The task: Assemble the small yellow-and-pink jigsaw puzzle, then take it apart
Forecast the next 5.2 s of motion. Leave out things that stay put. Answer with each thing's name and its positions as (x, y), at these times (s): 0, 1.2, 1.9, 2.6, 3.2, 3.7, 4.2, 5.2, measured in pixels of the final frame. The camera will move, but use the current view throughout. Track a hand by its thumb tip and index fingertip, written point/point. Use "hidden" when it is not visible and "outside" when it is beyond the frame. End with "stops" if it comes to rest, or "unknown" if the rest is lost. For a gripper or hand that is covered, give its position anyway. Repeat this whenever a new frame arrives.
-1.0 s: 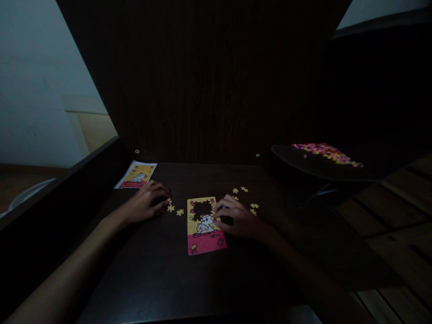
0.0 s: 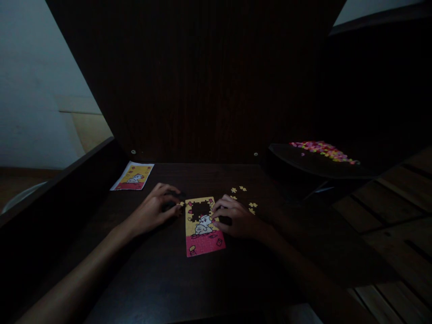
left hand: (181, 207)/(181, 207) (196, 220)/(201, 221) (197, 220)/(201, 220) (197, 220)/(202, 222) (195, 217)/(202, 214) (193, 215)/(194, 201) stops
right hand: (214, 224)/(212, 223) (214, 224)/(211, 222) (210, 226)/(205, 222) (212, 226)/(207, 223) (214, 222)/(212, 221) (214, 227)/(209, 202) (213, 233)/(207, 203) (238, 200)/(231, 194)

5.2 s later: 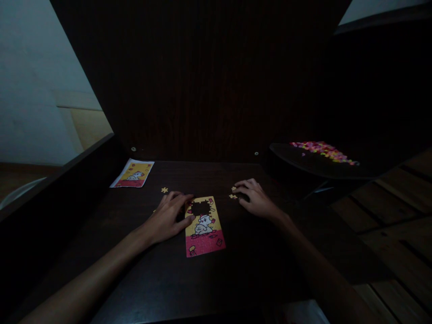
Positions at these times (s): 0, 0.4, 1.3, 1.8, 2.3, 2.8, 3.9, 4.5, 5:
yellow puzzle piece: (233, 196) (232, 196) (203, 209) (200, 212) (199, 213) hidden hidden hidden hidden
yellow puzzle piece: hidden hidden (178, 211) (178, 211) (178, 211) (178, 211) (178, 211) (191, 214) (196, 213)
left hand: (193, 216)/(194, 197) (193, 216)/(194, 197) (179, 209)/(189, 197) (168, 209)/(177, 203) (165, 203)/(174, 199) (150, 194)/(161, 188) (179, 215)/(180, 210) (193, 218)/(195, 213) (196, 217)/(197, 214)
right hand: (238, 198)/(231, 193) (234, 198)/(232, 197) (209, 207)/(208, 210) (205, 211)/(203, 213) (204, 213)/(199, 213) (202, 221)/(200, 220) stops

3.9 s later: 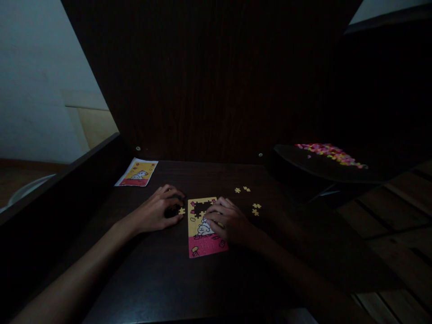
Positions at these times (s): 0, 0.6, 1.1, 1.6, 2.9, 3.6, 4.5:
yellow puzzle piece: (182, 211) (194, 215) (199, 213) hidden hidden hidden hidden
left hand: (182, 215)/(183, 210) (196, 219)/(198, 214) (199, 218)/(200, 215) (199, 216)/(200, 214) (197, 215)/(199, 216) (196, 216)/(198, 215) (160, 193)/(166, 191)
right hand: (207, 223)/(204, 222) (207, 222)/(204, 222) (207, 224)/(204, 222) (207, 223)/(203, 221) (243, 191)/(234, 191) (243, 190)/(240, 189) (236, 194)/(236, 195)

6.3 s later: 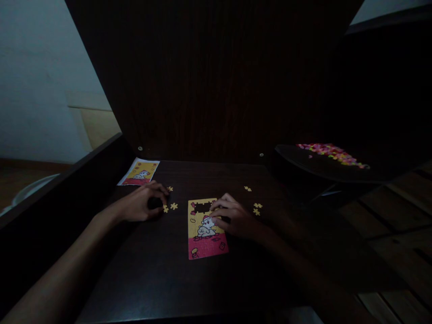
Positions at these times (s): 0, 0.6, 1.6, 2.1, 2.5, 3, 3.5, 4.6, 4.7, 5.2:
yellow puzzle piece: (165, 209) (166, 211) (167, 212) (197, 210) (197, 210) hidden hidden hidden hidden hidden
left hand: (163, 210)/(166, 208) (163, 212)/(165, 211) (164, 216)/(168, 216) (196, 214)/(197, 213) (196, 214)/(199, 212) (194, 215)/(198, 215) (194, 216)/(197, 218) (169, 193)/(171, 190) (170, 193)/(171, 191) (174, 193)/(174, 192)
right hand: (212, 220)/(209, 220) (213, 222)/(208, 222) (214, 219)/(211, 221) (212, 223)/(208, 223) (212, 223)/(208, 223) (212, 223)/(207, 222) (212, 223)/(207, 223) (216, 217)/(214, 219) (218, 216)/(214, 217) (259, 209)/(250, 207)

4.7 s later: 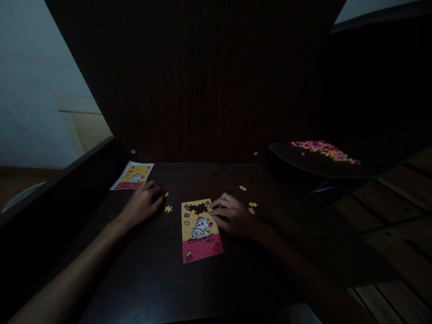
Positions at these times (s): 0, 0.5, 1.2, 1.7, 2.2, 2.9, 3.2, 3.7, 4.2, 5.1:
yellow puzzle piece: (252, 211) (252, 211) (252, 211) (248, 212) (245, 211) (240, 211) (227, 210) (192, 207) (189, 208) hidden
left hand: (164, 196)/(166, 193) (168, 195)/(169, 194) (190, 225)/(192, 199) (190, 226)/(192, 200) (189, 227)/(194, 218) (190, 222)/(187, 209) (189, 222)/(185, 205) (189, 222)/(186, 206) (189, 223)/(186, 206) (182, 217)/(180, 203)
right hand: (213, 217)/(209, 219) (254, 208)/(246, 206) (258, 211)/(253, 205) (249, 216)/(244, 213) (245, 216)/(248, 211) (241, 214)/(241, 210) (227, 215)/(227, 210) (197, 212)/(193, 205) (192, 209)/(189, 210) (240, 185)/(237, 186)

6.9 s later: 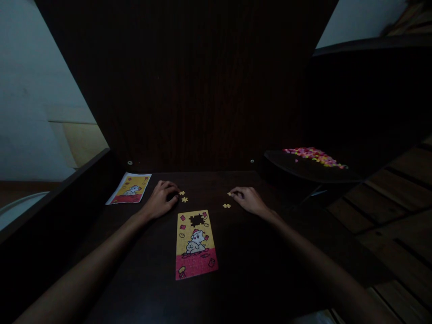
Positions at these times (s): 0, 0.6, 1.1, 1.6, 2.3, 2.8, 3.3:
yellow puzzle piece: (184, 200) (184, 200) (195, 204) (197, 212) (198, 215) (199, 216) hidden
left hand: (178, 196)/(180, 193) (183, 194)/(184, 194) (191, 203)/(195, 204) (194, 210)/(197, 212) (194, 212)/(199, 211) (191, 218)/(197, 217) (194, 228)/(202, 223)
right hand: (232, 194)/(230, 195) (227, 205)/(226, 206) (206, 207)/(202, 203) (201, 217)/(200, 215) (200, 220)/(200, 216) (203, 223)/(204, 219) (208, 217)/(205, 218)

